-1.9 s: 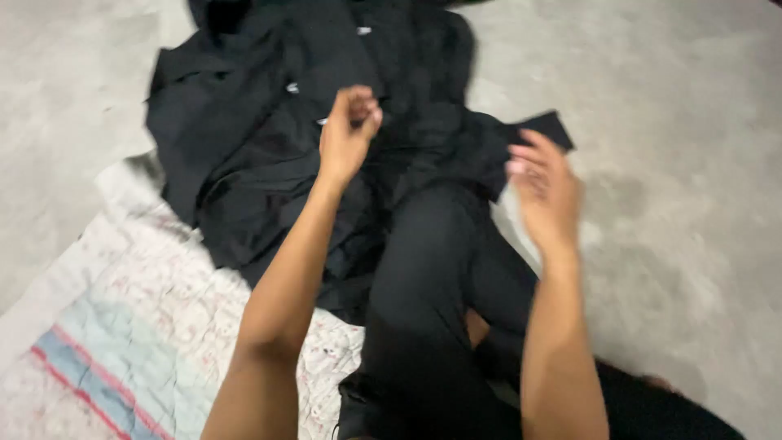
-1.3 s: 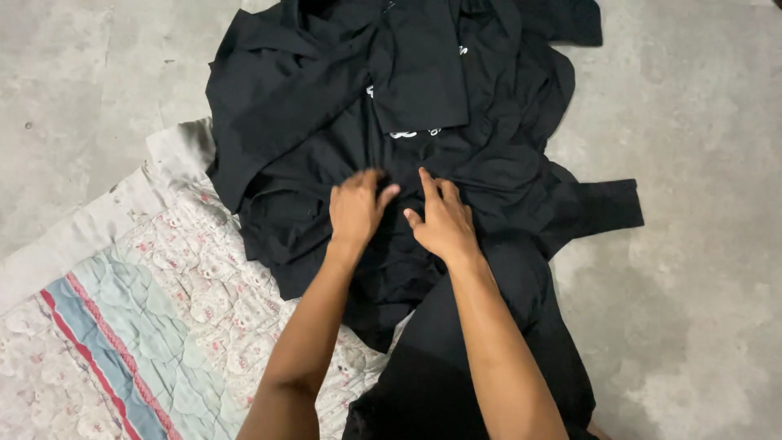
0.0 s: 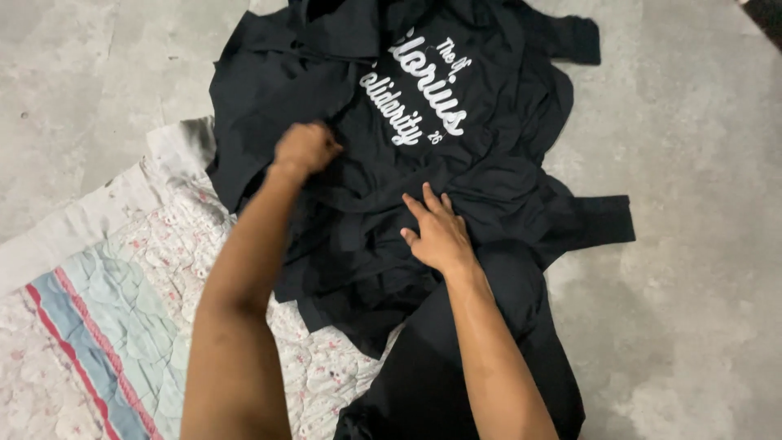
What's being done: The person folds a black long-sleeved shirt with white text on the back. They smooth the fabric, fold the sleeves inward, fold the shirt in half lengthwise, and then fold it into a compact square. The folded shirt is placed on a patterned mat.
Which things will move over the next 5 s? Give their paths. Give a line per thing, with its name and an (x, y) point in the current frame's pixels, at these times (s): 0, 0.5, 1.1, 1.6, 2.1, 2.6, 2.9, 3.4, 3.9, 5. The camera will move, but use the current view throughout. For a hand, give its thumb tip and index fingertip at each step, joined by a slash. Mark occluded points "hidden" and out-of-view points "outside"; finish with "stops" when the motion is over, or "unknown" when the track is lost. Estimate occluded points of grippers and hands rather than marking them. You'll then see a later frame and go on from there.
black shirt with white lettering: (391, 110) (380, 112) (383, 113) (381, 112) (393, 115) (418, 144) (467, 141) (480, 136) (425, 126) (430, 151)
left hand: (336, 150)/(330, 148) (373, 209)/(364, 180) (355, 217)/(358, 198) (280, 236)/(285, 231) (299, 234)/(296, 221) (334, 274)/(324, 265) (385, 237)/(372, 235) (400, 133)/(402, 130) (347, 115)/(352, 116) (331, 143)/(337, 135)
right hand: (405, 233)/(406, 197) (413, 228)/(419, 192) (430, 213)/(451, 171) (473, 190)/(483, 176) (570, 206)/(559, 187) (632, 214)/(614, 171) (699, 242)/(692, 192) (598, 267)/(602, 241) (462, 188)/(487, 183) (428, 177)/(451, 188)

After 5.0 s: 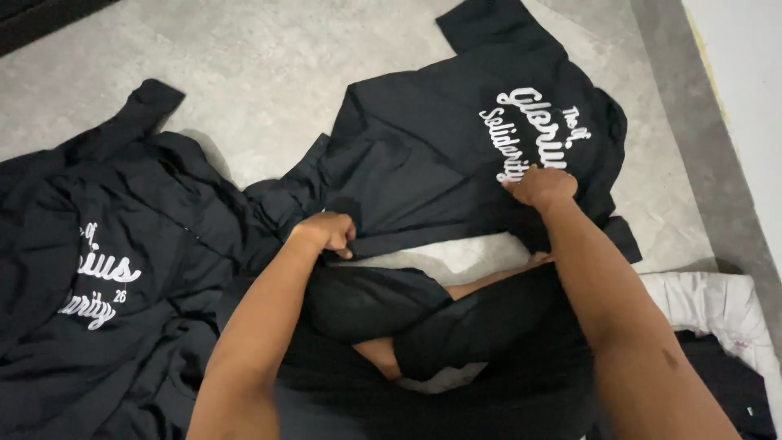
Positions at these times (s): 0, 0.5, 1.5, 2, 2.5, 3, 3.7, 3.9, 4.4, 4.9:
black shirt with white lettering: (470, 153) (461, 147) (466, 140) (458, 135) (451, 135) (456, 127) (450, 128) (448, 125) (450, 135) (448, 122)
left hand: (352, 256)/(348, 242) (335, 191)/(311, 190) (353, 143)/(341, 138) (349, 103)/(332, 85) (370, 153)/(368, 112) (401, 227)/(411, 161) (342, 247)/(373, 217) (336, 227)/(348, 216) (331, 209)/(333, 207) (308, 173)/(301, 168)
right hand: (502, 179)/(535, 167) (471, 199)/(482, 146) (474, 234)/(458, 159) (474, 233)/(455, 153) (455, 228)/(455, 153) (461, 210)/(462, 148) (563, 168)/(600, 138) (567, 195)/(597, 174) (590, 176)/(608, 150) (607, 177)/(597, 159)

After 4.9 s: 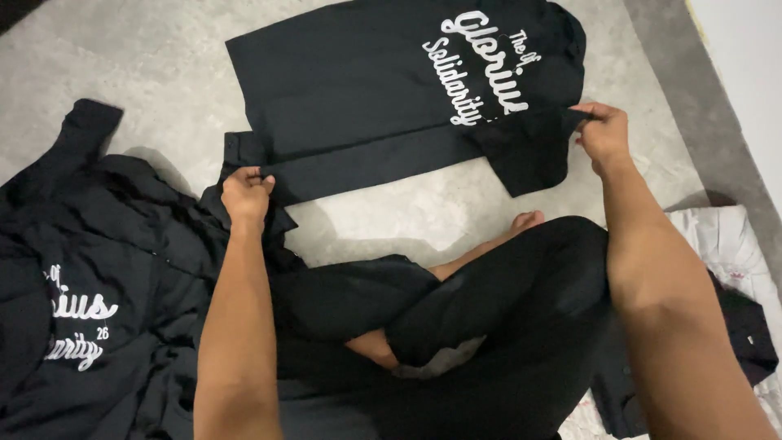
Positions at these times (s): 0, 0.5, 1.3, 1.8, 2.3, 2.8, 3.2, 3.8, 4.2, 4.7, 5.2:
black shirt with white lettering: (403, 98) (412, 108) (413, 88) (412, 98) (409, 110) (408, 104) (410, 97) (422, 105) stops
left hand: (267, 178)/(258, 173) (267, 184)/(259, 185) (256, 151)/(248, 153) (279, 164)/(258, 161) (266, 164)/(256, 164) (259, 154)/(257, 152) (306, 149)/(279, 134) (368, 190)/(344, 148) (290, 174)/(257, 153) (282, 160)/(289, 156) (368, 181)/(347, 147)
right hand: (581, 129)/(568, 111) (574, 130)/(583, 122) (568, 87)/(573, 72) (555, 137)/(569, 116) (549, 114)/(560, 106) (560, 96)/(560, 94) (570, 103)/(567, 90) (538, 129)/(549, 124) (534, 139)/(558, 113) (549, 119)/(562, 111) (538, 120)/(546, 113)

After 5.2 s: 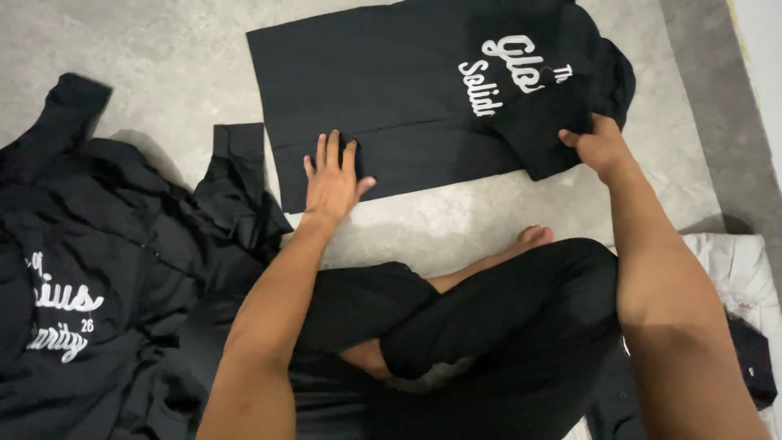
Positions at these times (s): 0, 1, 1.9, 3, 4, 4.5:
black shirt with white lettering: (437, 100) (454, 97) (443, 98) (453, 92) (447, 100) (437, 104)
left hand: (372, 182)/(352, 143) (497, 106)/(499, 123) (491, 125)/(487, 120) (518, 138)/(521, 98) (318, 150)/(296, 125) (502, 142)/(484, 107)
right hand: (560, 130)/(569, 121) (597, 90)/(595, 86) (612, 101)/(625, 82) (504, 135)/(500, 100) (544, 118)/(568, 82) (577, 124)/(599, 104)

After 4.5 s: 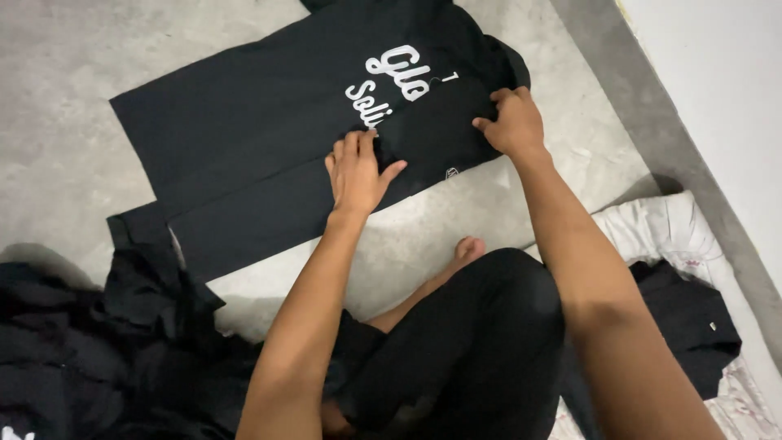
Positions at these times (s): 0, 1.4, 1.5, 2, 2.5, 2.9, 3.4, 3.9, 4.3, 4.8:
black shirt with white lettering: (328, 141) (332, 136) (334, 137) (334, 141) (331, 136) (330, 137) (336, 144) (352, 190) (354, 201) (343, 184)
left hand: (402, 166)/(374, 134) (456, 202)/(441, 151) (457, 203)/(440, 156) (380, 218)/(353, 167) (256, 220)/(215, 188) (233, 231)/(195, 201) (232, 235)/(196, 208) (243, 293)/(212, 258) (245, 280)/(212, 260) (167, 182)/(128, 169)
right hand: (478, 124)/(494, 98) (459, 111)/(475, 76) (433, 150)/(433, 100) (422, 174)/(421, 124) (418, 183)/(418, 127) (437, 170)/(438, 122) (444, 173)/(448, 128) (460, 193)/(466, 172) (459, 195)/(472, 181) (440, 54)/(441, 42)

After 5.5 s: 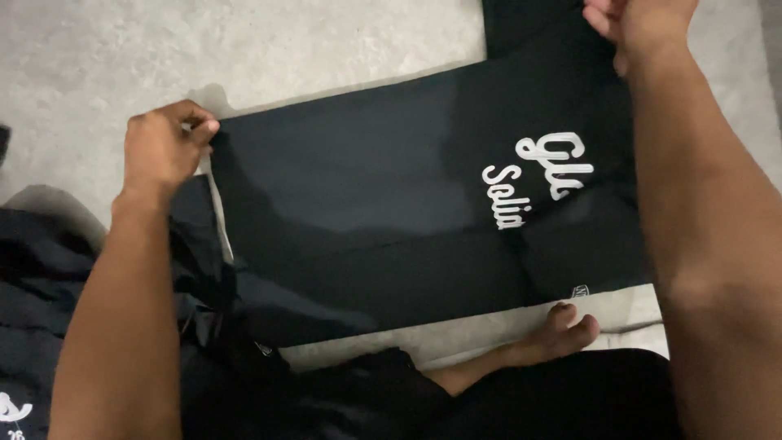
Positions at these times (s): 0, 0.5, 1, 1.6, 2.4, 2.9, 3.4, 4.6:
black shirt with white lettering: (446, 196) (451, 236) (455, 264) (460, 275) (467, 290) (462, 267) (465, 274) (467, 282)
left hand: (214, 124)/(213, 126) (222, 204)/(215, 190) (232, 281)/(196, 240) (242, 256)/(194, 232) (245, 262)/(199, 235) (250, 258)/(197, 230) (238, 256)/(221, 225) (251, 276)/(247, 252)
right hand: outside (644, 90)/(629, 62) (648, 174)/(657, 177) (610, 214)/(633, 161) (560, 304)/(581, 298) (622, 210)/(680, 154) (626, 209)/(676, 153) (616, 247)/(648, 182)

